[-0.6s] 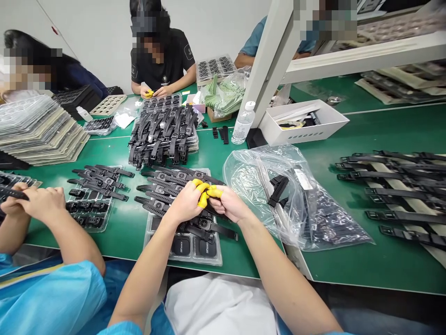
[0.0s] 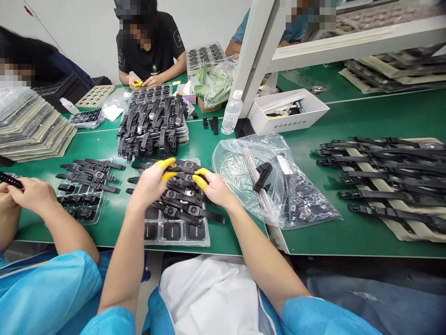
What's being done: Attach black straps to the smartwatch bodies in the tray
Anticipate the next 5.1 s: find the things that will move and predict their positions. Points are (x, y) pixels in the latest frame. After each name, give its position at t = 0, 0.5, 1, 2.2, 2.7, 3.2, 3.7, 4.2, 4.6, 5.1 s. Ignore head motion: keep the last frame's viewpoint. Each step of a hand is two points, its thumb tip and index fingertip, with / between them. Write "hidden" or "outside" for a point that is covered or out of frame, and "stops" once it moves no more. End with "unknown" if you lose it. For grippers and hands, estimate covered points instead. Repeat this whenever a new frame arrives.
black smartwatch with straps: (183, 173) (154, 212) (149, 212) stops
black smartwatch body: (195, 231) (195, 231) (195, 231) hidden (188, 165) (191, 169) (194, 170) (196, 173) stops
black watch strap pair: hidden hidden hidden (227, 164) (231, 154) (207, 167) (205, 188) (210, 190) stops
left hand: (171, 173)/(176, 161) (135, 215)/(142, 214) (138, 208)/(142, 210) (196, 233)/(192, 236) (190, 171)/(188, 165) (195, 168)/(191, 164) (189, 177)/(200, 163) (191, 176)/(205, 166) (193, 174)/(204, 164) (196, 174)/(204, 166)
right hand: (192, 178)/(193, 179) (236, 161)/(237, 160) unknown

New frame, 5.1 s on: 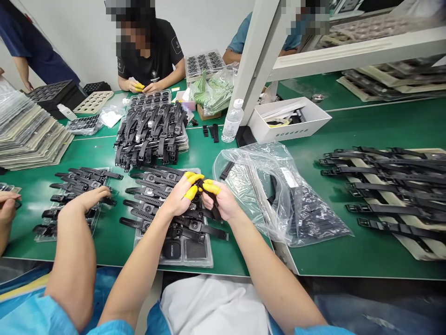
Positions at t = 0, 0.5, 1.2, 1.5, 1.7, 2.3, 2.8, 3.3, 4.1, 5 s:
black smartwatch body: (199, 184) (198, 187) (197, 187) (196, 185) (191, 182) (196, 184) (196, 185) (199, 187) (187, 173) (199, 246)
black watch strap pair: (213, 205) (212, 205) (210, 204) (211, 201) (211, 202) (207, 197) (205, 195) (205, 196) (199, 180) (218, 252)
left hand: (196, 186)/(205, 178) (193, 192)/(203, 182) (195, 193)/(202, 185) (196, 188)/(200, 178) (196, 184)/(194, 178) (194, 185)/(200, 174) (193, 188)/(205, 179) (197, 191)/(205, 181) (182, 176)/(183, 162) (167, 237)/(177, 239)
right hand: (203, 184)/(204, 190) (201, 185)/(207, 195) (198, 185)/(203, 195) (201, 183)/(203, 191) (201, 183)/(201, 192) (197, 188)/(201, 191) (198, 187)/(202, 191) (198, 186)/(204, 191) (199, 186)/(198, 186) (221, 178)/(221, 170)

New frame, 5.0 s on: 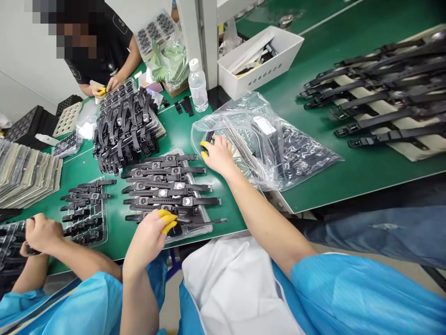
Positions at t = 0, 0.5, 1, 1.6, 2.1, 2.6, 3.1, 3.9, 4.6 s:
black smartwatch body: hidden hidden hidden hidden hidden (173, 164) (182, 171) (183, 172) (175, 165)
black watch strap pair: (209, 138) (211, 136) (207, 140) (209, 158) (201, 153) (191, 174) (187, 179) (189, 179) (189, 167)
left hand: (165, 224)/(175, 222) (173, 223)/(180, 219) (164, 231)/(167, 229) (174, 232)/(171, 238) (165, 237)/(170, 238) (176, 168)/(176, 160) (179, 176)/(189, 161) (180, 177)/(188, 161) (176, 173)/(180, 158)
right hand: (204, 154)/(202, 145) (210, 150)/(209, 143) (210, 146)/(208, 144) (202, 134)/(202, 138) (194, 143)/(197, 150) (179, 168)/(186, 171) (176, 176)/(190, 183) (176, 175)/(191, 180) (180, 162)/(187, 168)

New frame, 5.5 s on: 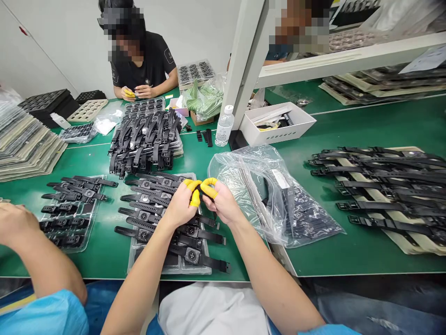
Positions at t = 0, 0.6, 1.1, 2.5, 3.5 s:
black smartwatch body: (198, 189) (196, 191) (185, 186) (197, 191) (166, 210)
black watch strap pair: (207, 195) (206, 196) (199, 196) (205, 197) (187, 216)
left hand: (196, 192)/(202, 183) (193, 197)/(202, 187) (185, 181)/(181, 179) (196, 195)/(203, 183) (142, 209)/(151, 206)
right hand: (201, 184)/(204, 186) (200, 186)/(204, 187) (195, 192)/(200, 202) (198, 189)/(206, 194) (185, 217)/(181, 218)

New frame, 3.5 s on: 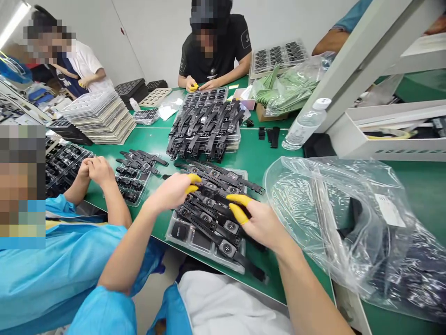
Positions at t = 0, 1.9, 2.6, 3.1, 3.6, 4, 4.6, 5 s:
black smartwatch body: (213, 195) (201, 237) stops
black smartwatch body: (181, 232) hidden (243, 181) (246, 185) (248, 186) (250, 185) stops
black watch strap pair: (235, 206) (222, 255) stops
black watch strap pair: hidden (285, 196) (258, 191) (253, 196) (250, 200) (252, 199) stops
right hand: (232, 207)/(226, 207) (276, 192)/(282, 192) (250, 186)/(248, 191) (251, 187)/(250, 194) (251, 191)/(251, 199) (254, 187)/(251, 193) (254, 187)/(251, 195) (257, 185)/(255, 195)

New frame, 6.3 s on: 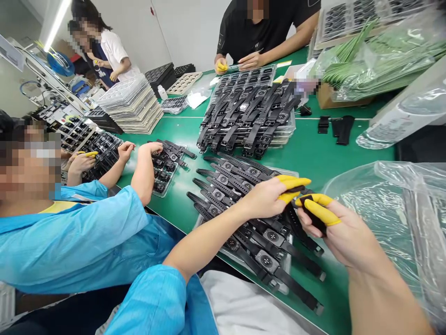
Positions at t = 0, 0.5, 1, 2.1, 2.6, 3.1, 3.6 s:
black smartwatch body: (295, 191) (300, 197) (305, 198) (293, 174) (211, 216) (205, 222) (203, 223)
black watch strap pair: (312, 215) (317, 215) (315, 211) (328, 198) (241, 239) (229, 242) (233, 248)
left hand: (293, 192)/(309, 182) (287, 197)/(314, 191) (298, 202)/(317, 191) (289, 180)/(300, 158) (193, 206)/(202, 207) (194, 209)/(196, 210) (191, 232)/(190, 227)
right hand: (305, 201)/(303, 209) (304, 200)/(310, 216) (304, 195)/(318, 215) (310, 196)/(303, 190) (238, 240)/(235, 234) (228, 249)/(233, 251) (249, 223)/(245, 223)

